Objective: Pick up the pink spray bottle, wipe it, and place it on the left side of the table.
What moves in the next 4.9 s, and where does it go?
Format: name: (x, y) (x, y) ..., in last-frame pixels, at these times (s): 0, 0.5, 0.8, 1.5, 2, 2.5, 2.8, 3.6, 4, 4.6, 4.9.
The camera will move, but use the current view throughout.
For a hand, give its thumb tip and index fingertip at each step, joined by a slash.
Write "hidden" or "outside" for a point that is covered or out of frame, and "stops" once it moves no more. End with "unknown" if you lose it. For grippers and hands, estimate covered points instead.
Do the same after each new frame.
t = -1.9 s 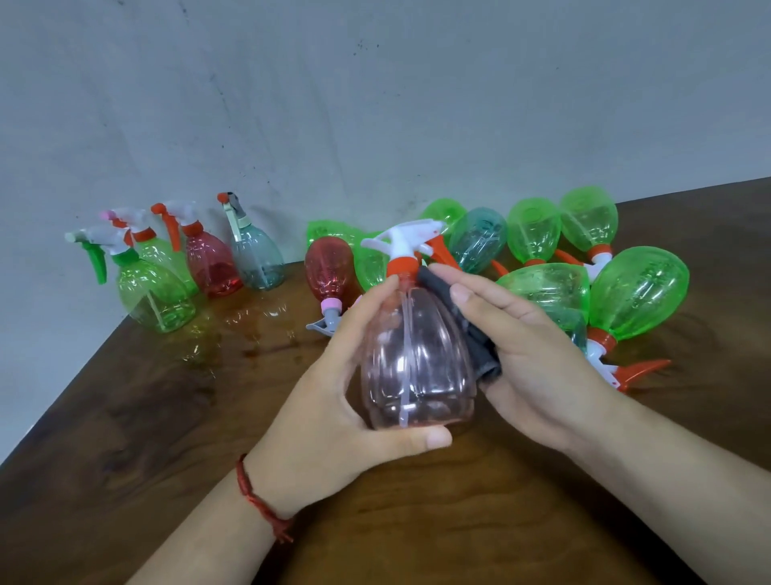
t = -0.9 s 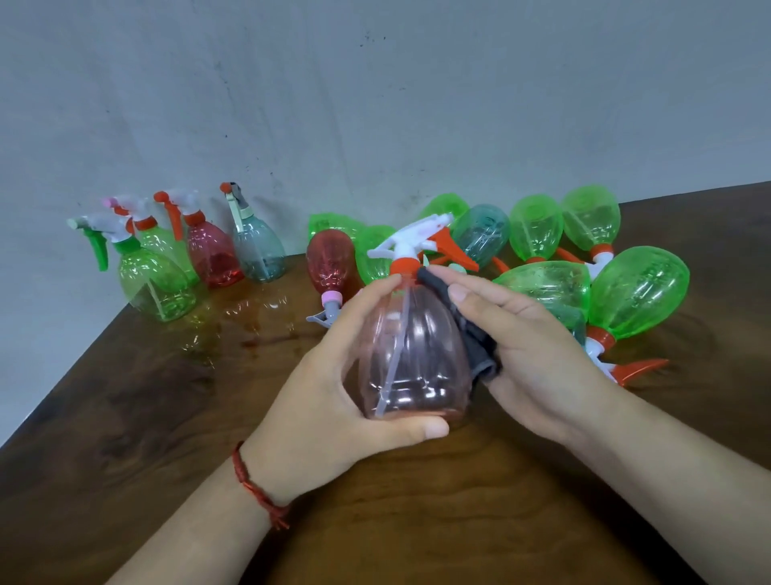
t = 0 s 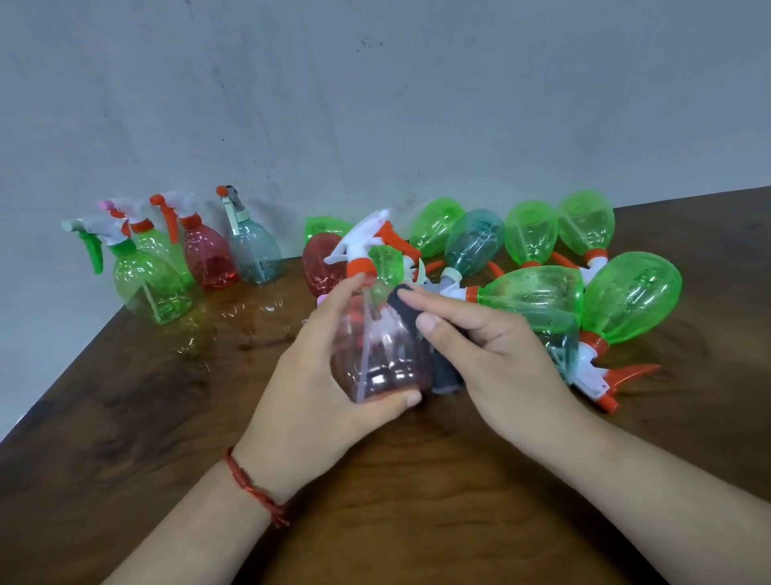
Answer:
clear pink spray bottle: (376, 340) (389, 344) (348, 317) (318, 307) (338, 321) (334, 318) (330, 327) (354, 324) (407, 351) (402, 352) (374, 340)
dark gray cloth: (434, 350) (449, 344) (414, 371) (391, 378) (406, 344) (388, 344) (394, 345) (469, 311) (474, 252) (477, 258) (462, 305)
left hand: (421, 403)/(376, 275) (425, 422)/(383, 278) (401, 362)/(340, 267) (329, 295)/(284, 272) (316, 297)/(317, 283) (301, 287)/(313, 287) (336, 307)/(318, 284) (404, 351)/(343, 263) (443, 401)/(409, 291) (441, 389)/(396, 284) (414, 372)/(368, 269)
right hand: (422, 322)/(400, 295) (439, 303)/(415, 280) (418, 336)/(400, 298) (408, 339)/(392, 300) (401, 343)/(394, 307) (389, 355)/(374, 344) (391, 337)/(375, 312) (477, 275)/(474, 247) (483, 264)/(466, 234) (483, 269)/(455, 250) (476, 281)/(440, 260)

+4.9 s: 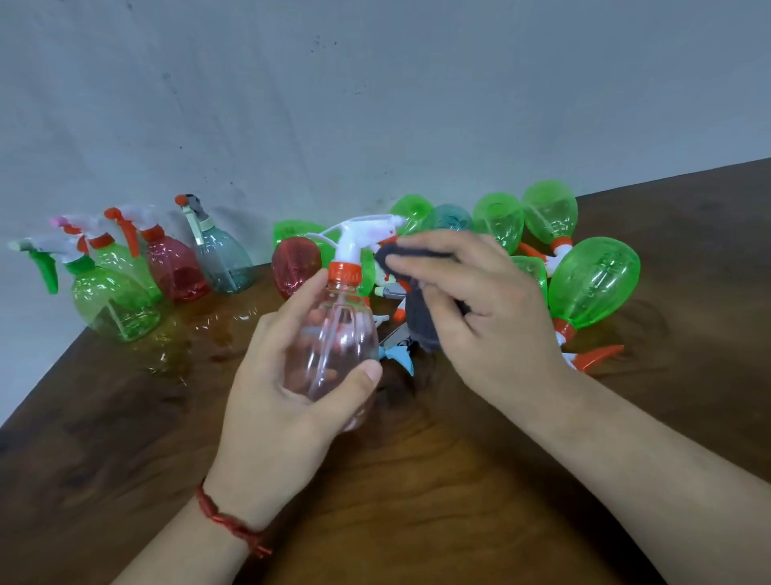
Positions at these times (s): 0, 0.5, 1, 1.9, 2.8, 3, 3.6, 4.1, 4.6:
clear pink spray bottle: (334, 344) (309, 323) (315, 335) (344, 343) (373, 367) (378, 370) (368, 365) (340, 352) (314, 315)
dark gray cloth: (422, 302) (400, 349) (388, 369) (442, 252) (420, 264) (430, 252) (427, 294) (433, 314) (384, 369)
left hand: (376, 372)/(324, 272) (337, 327)/(275, 267) (333, 326)/(292, 278) (377, 368)/(340, 289) (380, 375)/(372, 310) (387, 377)/(382, 307) (377, 366)/(370, 303) (327, 346)/(335, 285) (308, 325)/(304, 281)
right hand: (435, 277)/(397, 258) (402, 315)/(378, 294) (387, 336)/(367, 310) (446, 258)/(428, 224) (445, 268)/(416, 243) (448, 257)/(417, 231) (445, 268)/(408, 251) (440, 273)/(417, 253) (386, 331)/(355, 299)

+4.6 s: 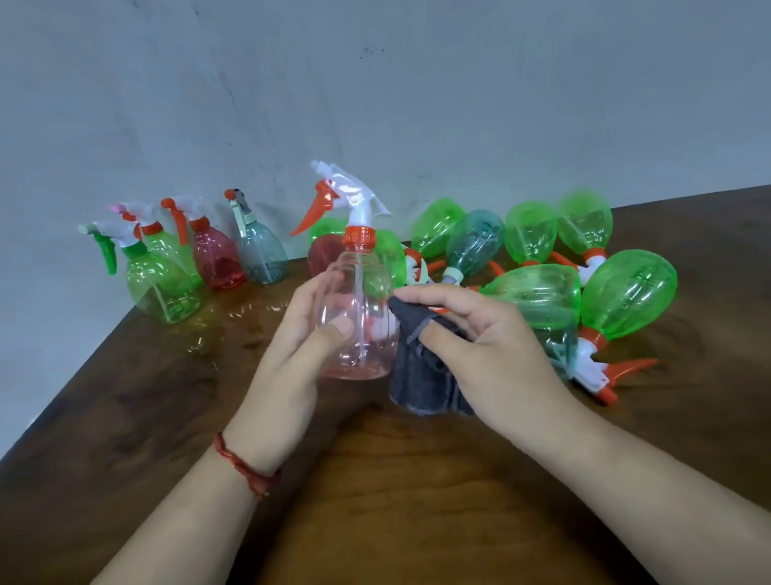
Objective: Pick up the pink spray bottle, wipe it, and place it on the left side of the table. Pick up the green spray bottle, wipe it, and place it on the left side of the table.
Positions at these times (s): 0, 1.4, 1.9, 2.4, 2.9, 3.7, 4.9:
clear pink spray bottle: (357, 308) (203, 272) (210, 276) stops
dark gray cloth: (422, 362) (356, 364) (443, 360) (446, 354) (449, 346) (420, 384) (408, 302)
green spray bottle with orange trigger: (387, 257) (387, 257) (387, 257) (389, 246) (380, 279) (365, 345) (377, 345)
left hand: (354, 316)/(348, 275) (222, 282)/(165, 276) (336, 337)/(342, 324) (378, 290)/(411, 283) (396, 228)/(367, 228) (370, 412)/(354, 320) (413, 377)/(369, 287)
right hand: (424, 327)/(398, 294) (359, 323)/(338, 304) (447, 317)/(429, 297) (451, 311)/(437, 290) (456, 302)/(444, 282) (417, 339)/(393, 312) (417, 307)/(388, 287)

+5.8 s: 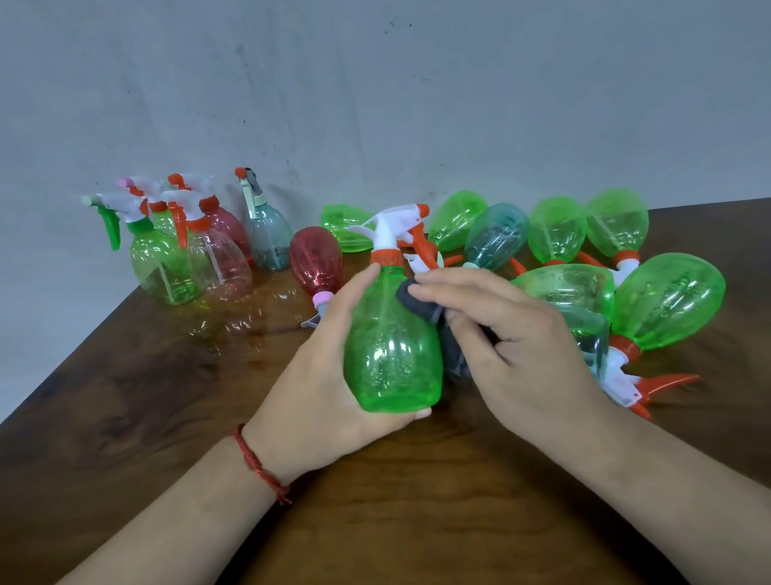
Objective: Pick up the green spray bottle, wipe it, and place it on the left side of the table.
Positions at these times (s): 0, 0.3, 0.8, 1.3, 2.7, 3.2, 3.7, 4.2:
dark gray cloth: (436, 316) (451, 321) (423, 336) (423, 325) (455, 324) (425, 354) (454, 327) (432, 356)
green spray bottle with orange trigger: (393, 338) (404, 348) (377, 332) (385, 337) (408, 356) (355, 318) (407, 354) (364, 326)
left hand: (431, 413)/(381, 270) (424, 399)/(400, 285) (420, 398)/(374, 273) (424, 401)/(381, 276) (437, 437)/(401, 288) (408, 369)/(336, 257) (422, 423)/(393, 291) (420, 375)/(351, 262)
right hand: (458, 306)/(419, 288) (465, 303)/(424, 281) (440, 334)/(395, 339) (448, 317)/(404, 308) (455, 300)/(418, 275) (434, 337)/(390, 329) (455, 302)/(421, 277) (443, 325)/(402, 313)

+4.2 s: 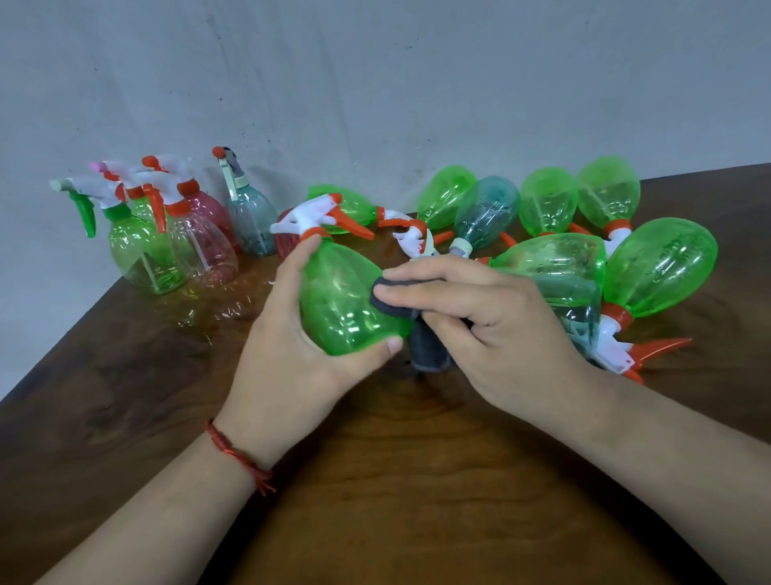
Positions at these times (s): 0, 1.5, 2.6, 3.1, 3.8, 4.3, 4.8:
dark gray cloth: (420, 328) (419, 327) (419, 315) (433, 313) (385, 309) (429, 305) (417, 318)
green spray bottle with orange trigger: (346, 296) (350, 299) (362, 301) (375, 311) (355, 306) (391, 324) (354, 297)
left hand: (408, 348)/(334, 235) (409, 350)/(340, 244) (412, 361)/(345, 239) (421, 379)/(362, 251) (401, 369)/(349, 251) (427, 391)/(386, 261) (406, 356)/(334, 239)
right hand: (431, 297)/(387, 285) (433, 309)/(381, 302) (432, 300)/(392, 287) (437, 286)/(398, 262) (413, 330)/(359, 327) (435, 289)/(390, 274) (433, 297)/(388, 286)

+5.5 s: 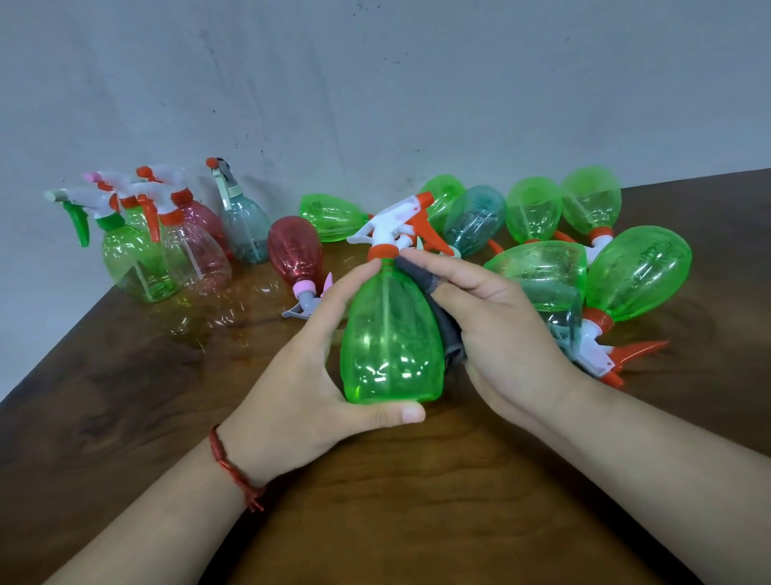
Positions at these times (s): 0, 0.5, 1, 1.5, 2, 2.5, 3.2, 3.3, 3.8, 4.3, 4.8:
dark gray cloth: (442, 314) (410, 331) (436, 318) (421, 317) (421, 326) (433, 312) (427, 320) (443, 310) (434, 312) (403, 332) (446, 316)
green spray bottle with orange trigger: (392, 330) (344, 306) (384, 326) (367, 321) (363, 316) (384, 329) (369, 321) (393, 332) (378, 318) (336, 300) (388, 327)
left hand: (415, 416)/(384, 271) (391, 366)/(331, 247) (423, 402)/(374, 265) (403, 391)/(359, 259) (404, 379)/(354, 261) (413, 398)/(373, 268) (410, 384)/(358, 261) (425, 409)/(379, 268) (412, 390)/(362, 254) (389, 351)/(319, 241) (412, 405)/(376, 268)
right hand: (429, 289)/(403, 258) (416, 311)/(377, 287) (425, 291)/(392, 265) (419, 298)/(387, 275) (414, 299)/(378, 280) (425, 288)/(393, 263) (417, 294)/(384, 282) (422, 280)/(401, 260) (420, 284)/(400, 262) (417, 311)/(377, 291) (427, 280)/(408, 253)

